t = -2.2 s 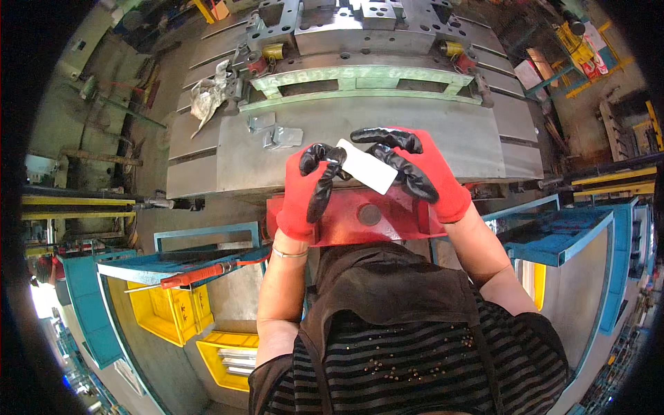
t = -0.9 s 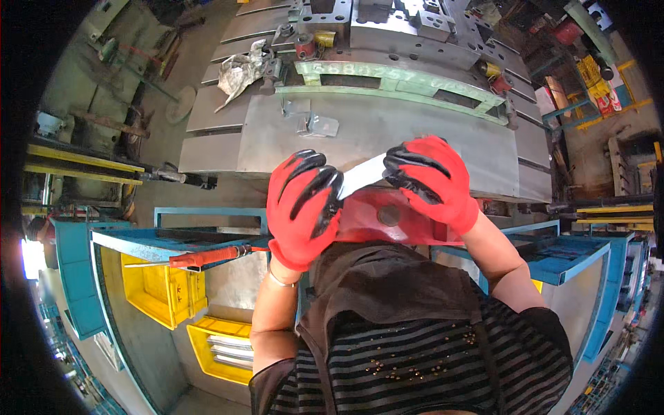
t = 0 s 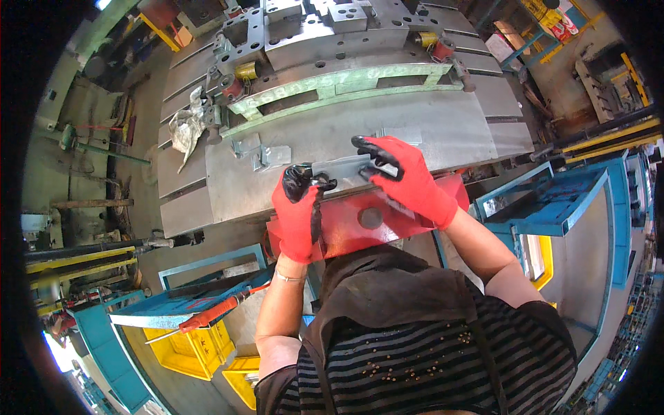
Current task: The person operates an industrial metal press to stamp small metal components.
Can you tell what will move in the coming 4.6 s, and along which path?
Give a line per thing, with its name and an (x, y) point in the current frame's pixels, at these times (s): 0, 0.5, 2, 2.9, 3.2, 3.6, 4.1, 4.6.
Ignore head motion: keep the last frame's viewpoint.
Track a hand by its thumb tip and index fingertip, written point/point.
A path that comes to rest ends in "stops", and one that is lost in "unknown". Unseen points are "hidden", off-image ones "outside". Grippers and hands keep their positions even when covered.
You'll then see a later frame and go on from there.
small metal plate: (340, 172) (328, 123) outside outside outside outside outside hidden
left hand: (316, 184)/(310, 169) (309, 171)/(310, 160) (254, 237)/(255, 232) (278, 240)/(274, 231) (275, 240)/(271, 230) (278, 241)/(275, 231) (241, 138)/(224, 130) (314, 1)/outside
right hand: (375, 180)/(364, 145) (358, 139)/(343, 104) (421, 53)/(423, 32) (441, 204)/(442, 197) (442, 202)/(441, 200) (444, 202)/(444, 196) (456, 203)/(460, 197) (462, 231)/(465, 224)

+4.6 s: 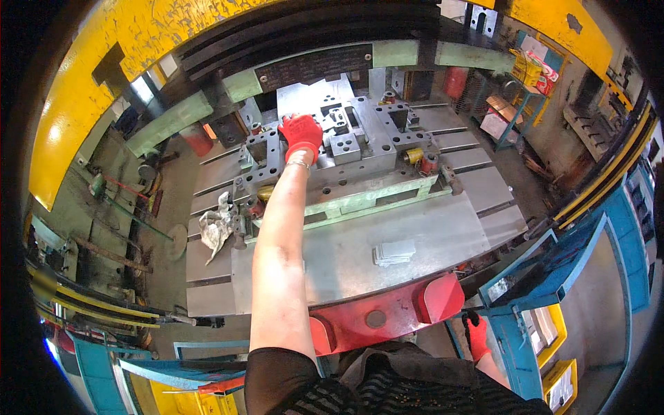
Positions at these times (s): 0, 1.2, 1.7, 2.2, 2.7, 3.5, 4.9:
small metal plate: hidden (287, 227) (294, 264) stops
left hand: (319, 126)/(305, 120) (272, 232)/(262, 222) (284, 267)/(269, 258) (290, 286)/(274, 278) (301, 296)/(287, 286) (332, 297)/(324, 284) (345, 294)/(337, 281)
right hand: (466, 319)/(468, 312) (475, 275)/(477, 265) (432, 260)/(433, 243) (415, 240)/(413, 234) (415, 238)/(413, 236) (410, 252)/(405, 230) (412, 250)/(403, 235)

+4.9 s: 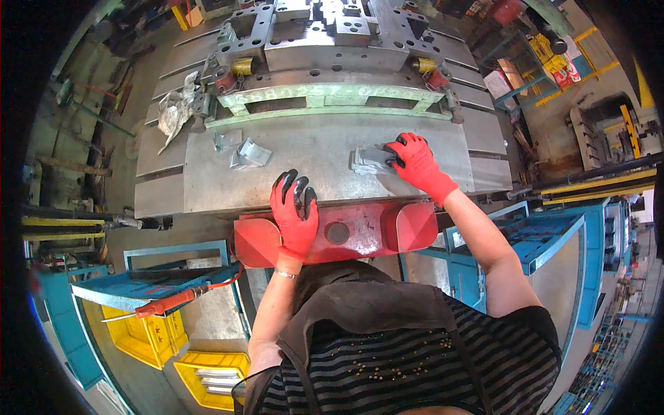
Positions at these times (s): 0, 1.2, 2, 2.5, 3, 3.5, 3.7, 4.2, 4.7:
small metal plate: (378, 155) (361, 184) (351, 193) (335, 185) (332, 176) (330, 119) (281, 100) (246, 187) (234, 197)
left hand: (310, 198)/(304, 181) (347, 191)/(349, 174) (330, 194)/(335, 193) (329, 180)/(334, 184) (331, 184)/(308, 143) (242, 183)/(253, 164) (240, 182)/(246, 166) (257, 198)/(236, 171) (219, 202)/(225, 191)
right hand: (394, 165)/(388, 145) (389, 181)/(378, 166) (381, 187)/(366, 175) (363, 199)/(342, 167) (358, 173)/(344, 181) (349, 130)/(338, 114) (321, 105)/(304, 107) (284, 193)/(277, 185) (251, 185)/(245, 207)

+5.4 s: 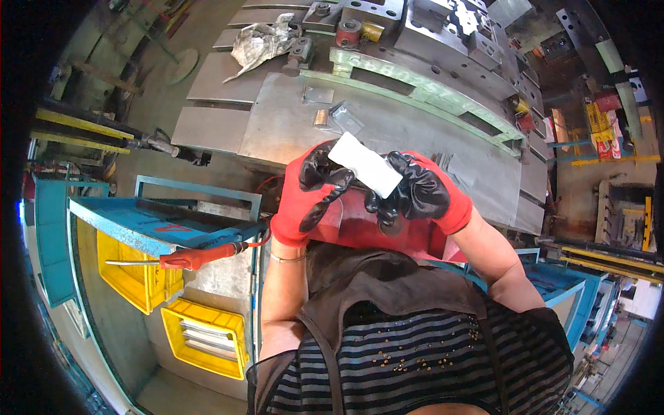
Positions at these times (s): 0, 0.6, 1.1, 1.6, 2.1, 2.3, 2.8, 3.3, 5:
small metal plate: (365, 165) (364, 180) (370, 178) (364, 157) (352, 155) (374, 142) (476, 14) (460, 11) (476, 16)
left hand: (352, 177)/(348, 146) (372, 187)/(354, 136) (368, 173)/(361, 150) (343, 170)/(345, 159) (358, 179)/(358, 166) (355, 179)/(356, 162) (319, 167)/(324, 161) (311, 162)/(316, 159) (290, 213)/(289, 205)
right hand: (400, 171)/(371, 169) (392, 179)/(371, 176) (392, 180)/(367, 184) (379, 194)/(376, 145) (374, 197)/(371, 147) (393, 175)/(390, 128) (482, 33)/(486, 13) (465, 21)/(464, 9) (453, 237)/(452, 233)

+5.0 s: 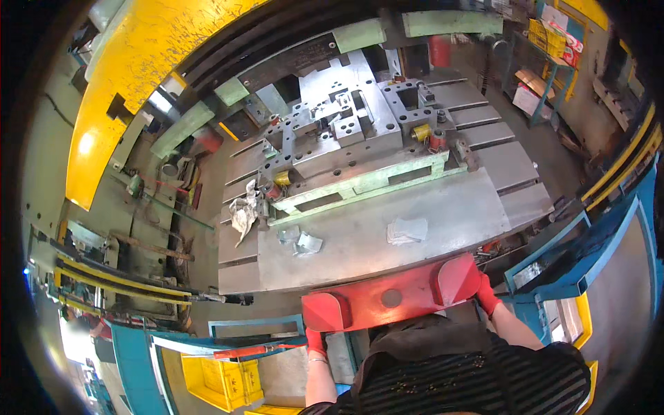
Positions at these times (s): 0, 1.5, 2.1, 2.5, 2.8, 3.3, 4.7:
small metal plate: (328, 109) (328, 109) (351, 163) (367, 204) (350, 268) (323, 249) hidden
left hand: (318, 317)/(318, 312) (281, 271)/(268, 268) (319, 110)/(310, 105) (351, 196)/(342, 180) (341, 270)/(330, 255) (316, 251)/(305, 242) (314, 251)/(299, 244)
right hand: (477, 273)/(476, 269) (475, 276)/(478, 267) (488, 300)/(496, 290) (427, 228)/(418, 210) (361, 263)/(354, 259) (334, 252)/(335, 244) (319, 253)/(312, 234)

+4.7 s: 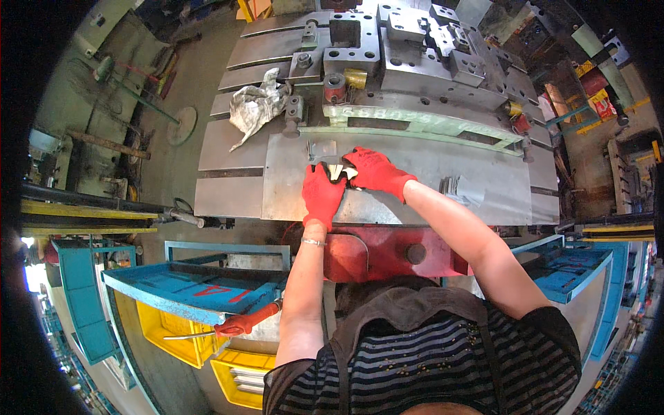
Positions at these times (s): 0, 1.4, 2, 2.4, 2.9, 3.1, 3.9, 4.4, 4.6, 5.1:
stack of stamped metal parts: (338, 171) (344, 190) (351, 202) (287, 375) (281, 375) (285, 367) (284, 366) (284, 359) stops
left hand: (342, 180)/(323, 165) (352, 206)/(325, 196) (328, 361)/(316, 366) (286, 404)/(279, 409) (283, 394)/(276, 399) stops
right hand: (350, 184)/(344, 158) (356, 180)/(347, 164) (352, 198)/(347, 193) (292, 367)/(279, 360) (283, 370)/(278, 363) (285, 363)/(280, 356) (285, 360)/(278, 357) (286, 355)/(286, 351) (285, 357)/(284, 351) (277, 361)/(279, 355)

